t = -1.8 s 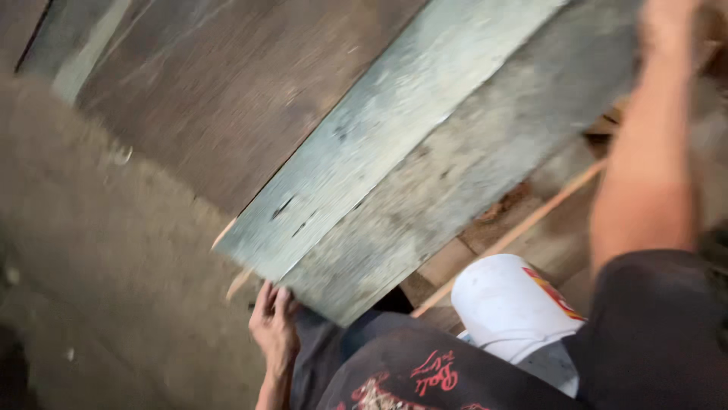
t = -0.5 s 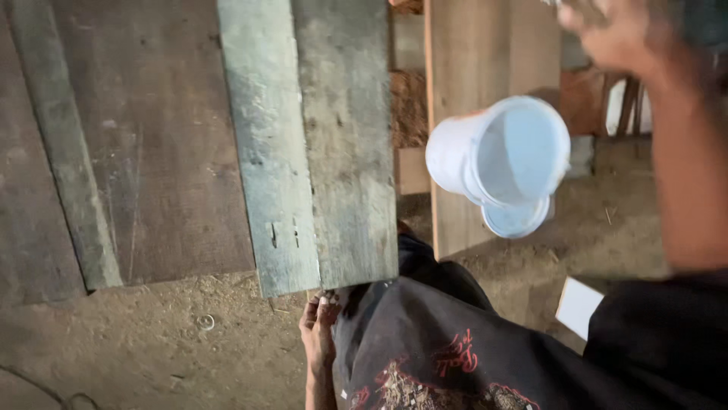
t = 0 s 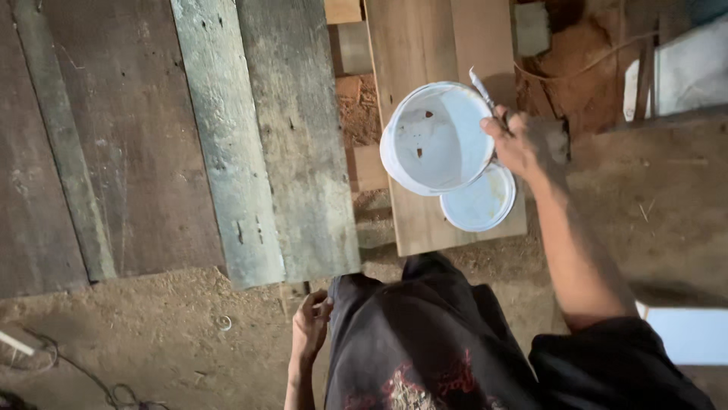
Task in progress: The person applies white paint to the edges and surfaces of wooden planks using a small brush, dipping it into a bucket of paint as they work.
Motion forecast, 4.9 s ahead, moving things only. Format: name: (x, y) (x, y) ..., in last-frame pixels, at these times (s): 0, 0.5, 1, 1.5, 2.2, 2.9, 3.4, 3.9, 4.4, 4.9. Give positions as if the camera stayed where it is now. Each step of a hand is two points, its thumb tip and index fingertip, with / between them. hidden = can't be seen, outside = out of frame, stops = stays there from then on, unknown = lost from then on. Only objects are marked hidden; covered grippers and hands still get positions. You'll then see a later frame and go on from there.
white paint bucket: (438, 139) (348, 97) (265, 135) stops
round white bucket lid: (479, 199) (479, 199) (479, 199) (498, 184) (424, 114) (403, 107) (403, 107) (361, 113) (361, 61) (259, 50)
small paint brush: (487, 98) (399, 55) (399, 74) (542, 158) (454, 96) (522, 110) (509, 97) (372, 68) outside hidden
light brown wooden plank: (414, 63) (414, 63) (414, 63) (414, 63) (414, 63) (426, 113) (407, 128) (416, 107) (411, 111) (374, 93)
left hand: (332, 306)/(330, 302) (400, 293)/(395, 293) (400, 274)/(393, 269) (407, 234)/(390, 229) (414, 247)/(415, 252) (403, 247)/(416, 256) (395, 249)/(410, 256) (399, 246)/(418, 254) (398, 251)/(413, 248) (384, 254)/(373, 246)
right hand: (488, 128)/(500, 144) (404, 79)/(404, 90) (411, 113)/(431, 111) (522, 179)/(532, 181) (445, 115)/(447, 123) (513, 134)/(525, 129) (489, 117)/(495, 118) (386, 103)/(394, 102) (397, 38)/(410, 36) (286, 44)/(308, 39)

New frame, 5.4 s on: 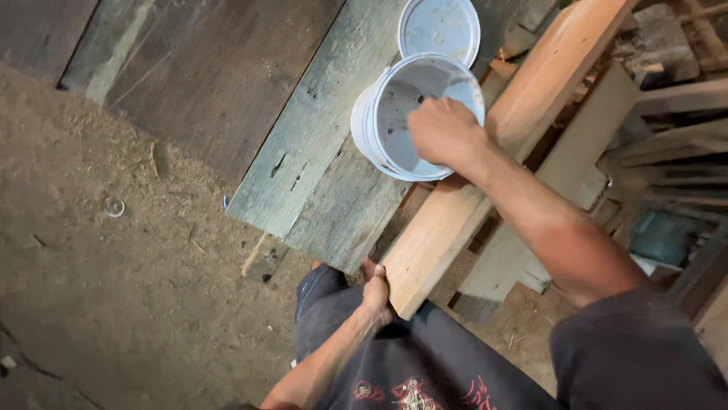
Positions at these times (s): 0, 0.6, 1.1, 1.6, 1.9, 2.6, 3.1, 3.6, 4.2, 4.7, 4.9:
small paint brush: hidden hidden (429, 132) (544, 162) (632, 125) (628, 62) (641, 46) (605, 74) (629, 56) (585, 89) (578, 124)
light brown wooden plank: (506, 139) (502, 143) (505, 151) (482, 159) (491, 160) (468, 155) (467, 158) (468, 156) (471, 159) stops
left hand: (386, 267)/(390, 281) (382, 269)/(387, 283) (377, 266)/(384, 277) (374, 260)/(383, 264) (353, 280)/(361, 292) (329, 292)/(340, 304) (329, 295)/(341, 306) (331, 293)/(342, 307) (335, 292)/(344, 305) stops
right hand: (430, 139)/(433, 150) (405, 135)/(411, 142) (456, 148)/(450, 155) (569, 196)/(555, 181) (631, 155)/(624, 151) (631, 82)/(625, 72) (661, 67)/(643, 62) (626, 96)/(609, 97) (653, 80)/(635, 75) (593, 121)/(582, 119) (587, 151)/(577, 142)

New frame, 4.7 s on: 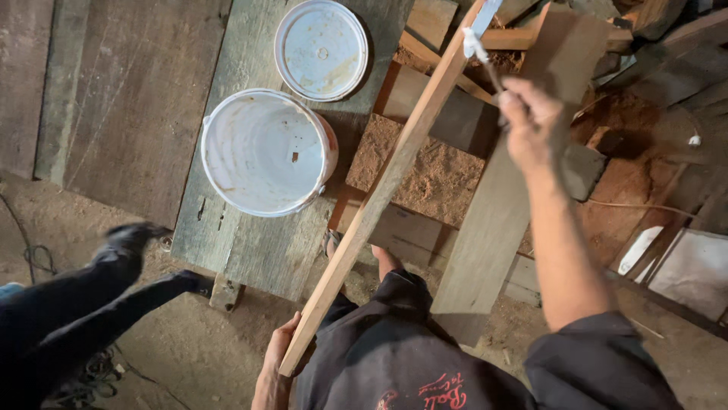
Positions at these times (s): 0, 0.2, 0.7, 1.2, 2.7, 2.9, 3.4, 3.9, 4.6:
small paint brush: (488, 66) (474, 113) (470, 94) (449, 155) (438, 186) (434, 181) (441, 163) (429, 192) (416, 185)
light brown wooden plank: (395, 169) (397, 169) (397, 174) (397, 176) (396, 182) stops
left hand: (301, 317)/(309, 334) (302, 317)/(311, 330) (303, 318)/(322, 328) (304, 318)/(316, 333) (306, 316)/(317, 330) (306, 320)/(321, 331) (304, 320)/(318, 331) (305, 319)/(318, 330) (307, 317)/(317, 321)
right hand: (508, 102)/(498, 101) (488, 145)/(483, 134) (507, 112)/(491, 112) (474, 182)/(468, 168) (463, 207)/(457, 198) (453, 208)/(448, 200) (462, 186)/(462, 177) (460, 213)/(445, 206) (435, 212)/(429, 211)

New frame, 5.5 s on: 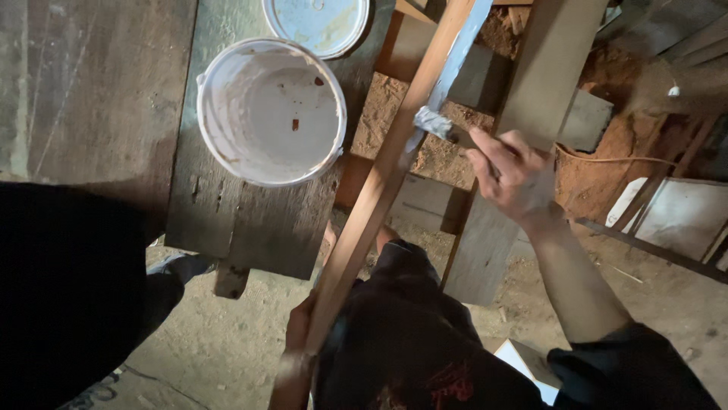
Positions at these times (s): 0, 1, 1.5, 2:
small paint brush: (452, 132) hidden hidden (470, 91)
right hand: (468, 152)/(477, 148) outside unknown

